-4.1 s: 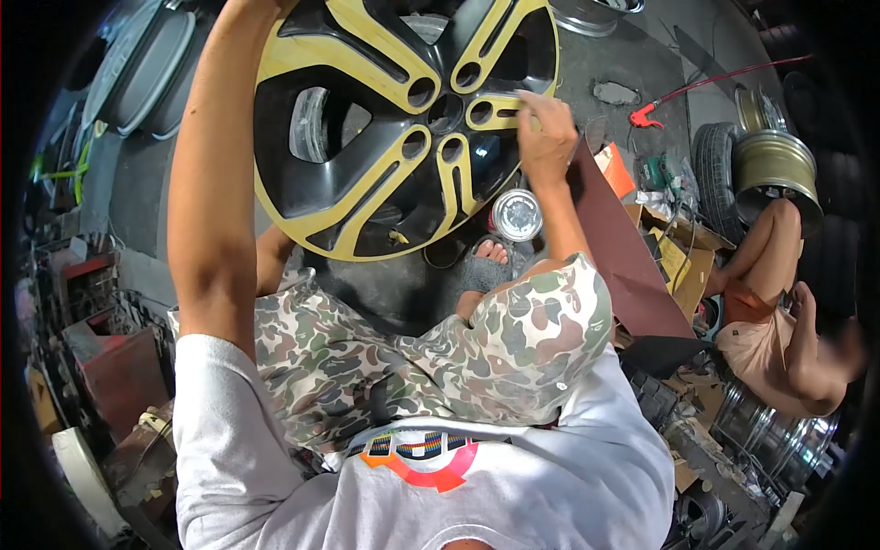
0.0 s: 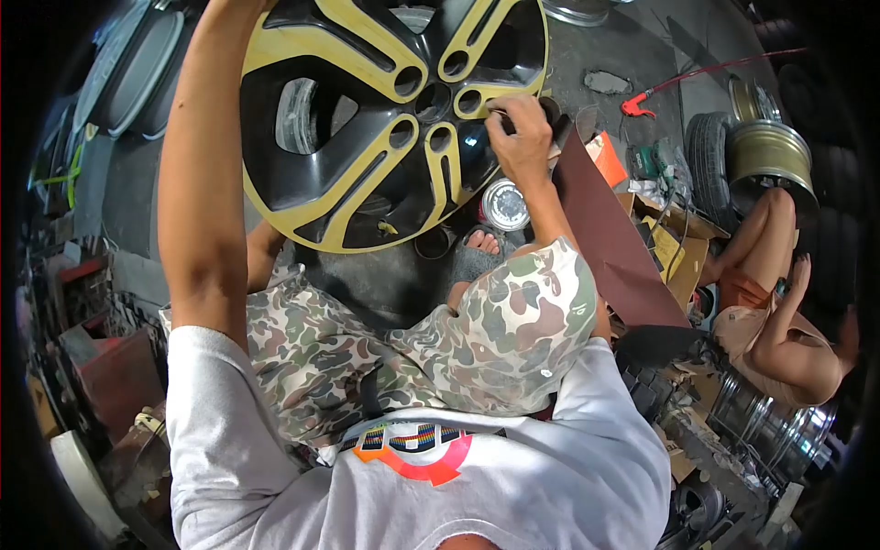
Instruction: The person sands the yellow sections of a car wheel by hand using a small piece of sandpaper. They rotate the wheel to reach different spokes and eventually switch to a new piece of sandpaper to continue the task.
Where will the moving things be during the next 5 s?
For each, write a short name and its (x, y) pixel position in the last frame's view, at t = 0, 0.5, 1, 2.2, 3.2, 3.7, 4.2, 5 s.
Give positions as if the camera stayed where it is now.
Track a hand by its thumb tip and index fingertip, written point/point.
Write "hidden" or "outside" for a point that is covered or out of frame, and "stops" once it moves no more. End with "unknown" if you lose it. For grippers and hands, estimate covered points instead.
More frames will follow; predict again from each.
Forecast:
small piece of sandpaper: hidden (514, 108) (493, 106) (491, 107) (530, 109) (494, 108) (520, 106) (503, 108)

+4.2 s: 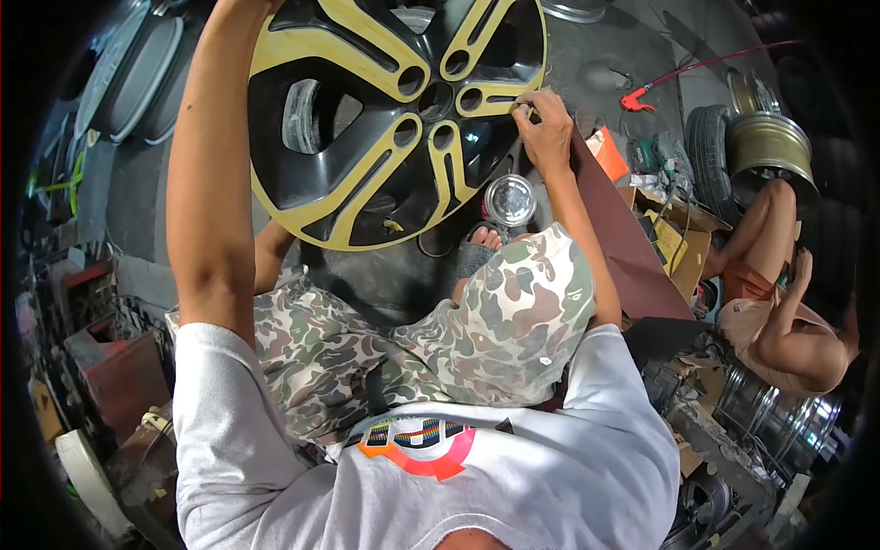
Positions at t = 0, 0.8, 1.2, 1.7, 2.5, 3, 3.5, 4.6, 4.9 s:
black and yellow car wheel: (403, 99) (392, 93) (388, 93) (391, 92) (389, 95) (394, 76) (392, 78) (373, 89) (373, 89)
small piece of sandpaper: (518, 103) (501, 105) (492, 107) (540, 113) (482, 110) hidden hidden hidden (644, 225)
left hand: outside outside outside outside outside outside (200, 21)/(231, 4) (228, 172)/(256, 171) (179, 161)/(210, 162)
right hand: (520, 107)/(521, 102) (506, 112)/(506, 109) (506, 113)/(506, 108) (539, 116)/(540, 111) (475, 143)/(481, 137) (505, 257)/(507, 247) (526, 257)/(530, 244) (653, 308)/(664, 299) (655, 224)/(665, 215)

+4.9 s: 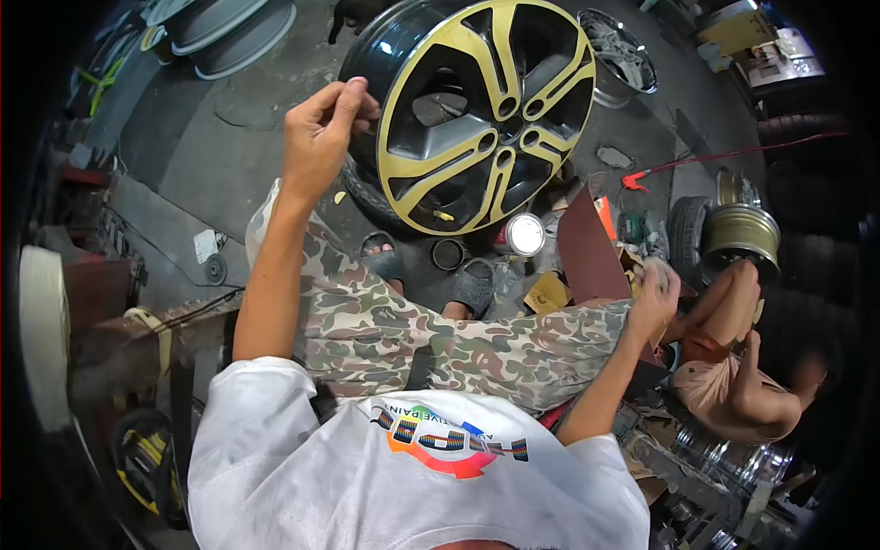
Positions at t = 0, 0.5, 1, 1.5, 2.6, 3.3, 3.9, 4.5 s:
black and yellow car wheel: (474, 117) (474, 117) (477, 117) (478, 118) (469, 121) (469, 113) (467, 113) (490, 96)
small piece of sandpaper: (642, 267) (535, 199) (521, 193) (518, 194) (476, 209) (477, 206) (478, 204) (543, 186)
left hand: (360, 84)/(373, 103) (390, 86)/(375, 108) (408, 99)/(388, 109) (407, 106)/(390, 121) (738, 429)/(765, 381) (707, 482)/(726, 457) (673, 443)/(695, 402) (537, 178)/(530, 176)
right hand: (651, 266)/(657, 262) (532, 199)/(538, 204) (515, 192)/(515, 197) (513, 189)/(512, 196) (477, 200)/(465, 199) (473, 191)/(463, 191) (484, 193)/(476, 201) (554, 181)/(544, 183)

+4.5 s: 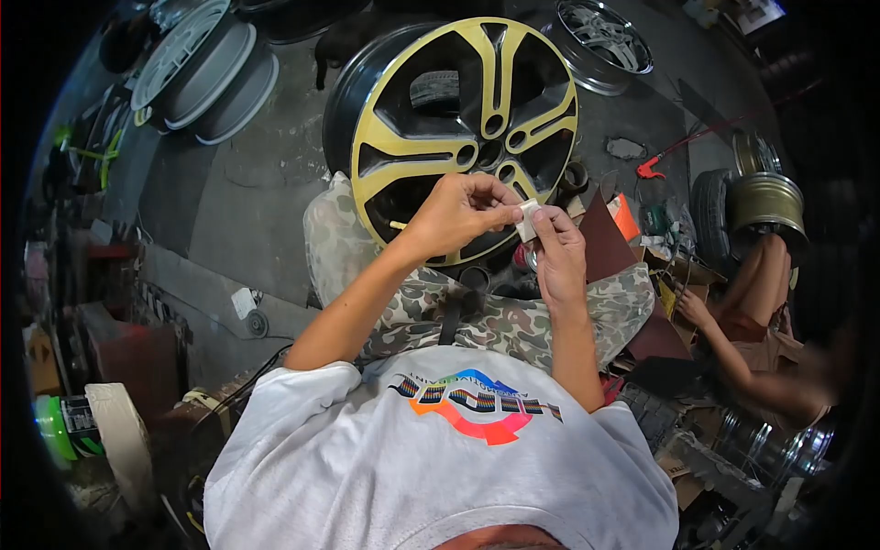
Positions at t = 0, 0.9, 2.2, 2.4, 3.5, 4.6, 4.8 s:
small piece of sandpaper: (528, 219) (561, 166) (538, 131) (550, 123) (557, 120) (571, 115) (569, 114)
left hand: (518, 214)/(514, 211) (510, 30)/(492, 18) (511, 28)/(511, 36) stops
right hand: (539, 212)/(529, 215) (566, 166)/(566, 159) (551, 141)/(543, 128) (553, 139)/(547, 126) (559, 133)/(555, 122) (574, 120)/(572, 114) (572, 118)/(570, 114)

